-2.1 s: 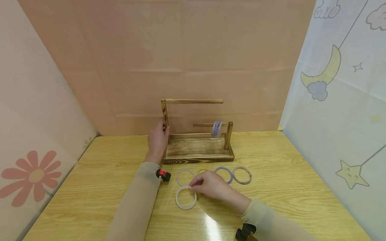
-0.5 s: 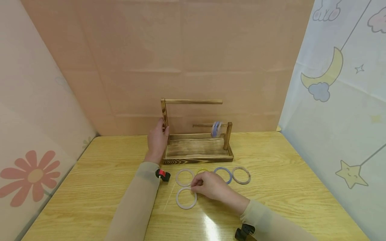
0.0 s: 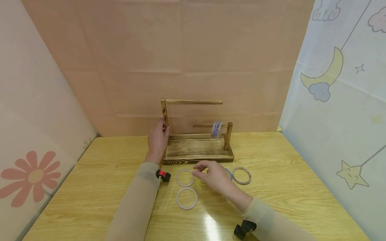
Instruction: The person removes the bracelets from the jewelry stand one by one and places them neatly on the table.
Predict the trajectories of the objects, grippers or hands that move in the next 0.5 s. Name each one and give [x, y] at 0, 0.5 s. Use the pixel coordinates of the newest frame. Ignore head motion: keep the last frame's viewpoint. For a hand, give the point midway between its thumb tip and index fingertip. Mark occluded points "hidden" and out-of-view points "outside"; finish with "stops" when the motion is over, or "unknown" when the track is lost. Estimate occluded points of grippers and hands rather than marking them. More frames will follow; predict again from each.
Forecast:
right hand: [195, 173] [201, 152]

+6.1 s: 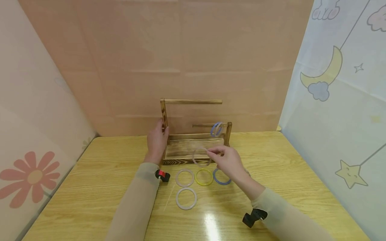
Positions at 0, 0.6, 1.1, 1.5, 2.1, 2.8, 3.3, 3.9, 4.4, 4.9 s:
pinkish-brown bracelet: [201, 157] [206, 170] [208, 181] [209, 188] [208, 195] [207, 197] stops
right hand: [210, 154] [214, 166] [216, 177] [217, 184] [215, 190] [215, 193] [216, 190] [215, 164] [213, 144] [213, 138]

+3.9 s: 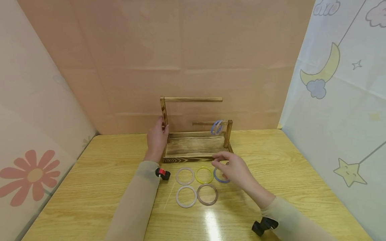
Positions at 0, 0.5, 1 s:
right hand: [215, 162] [213, 141] [213, 135]

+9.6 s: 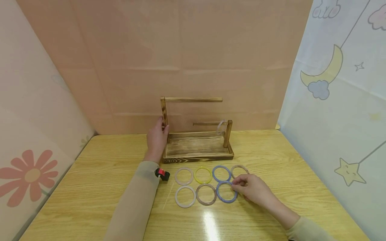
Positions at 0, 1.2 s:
right hand: [236, 190] [233, 173]

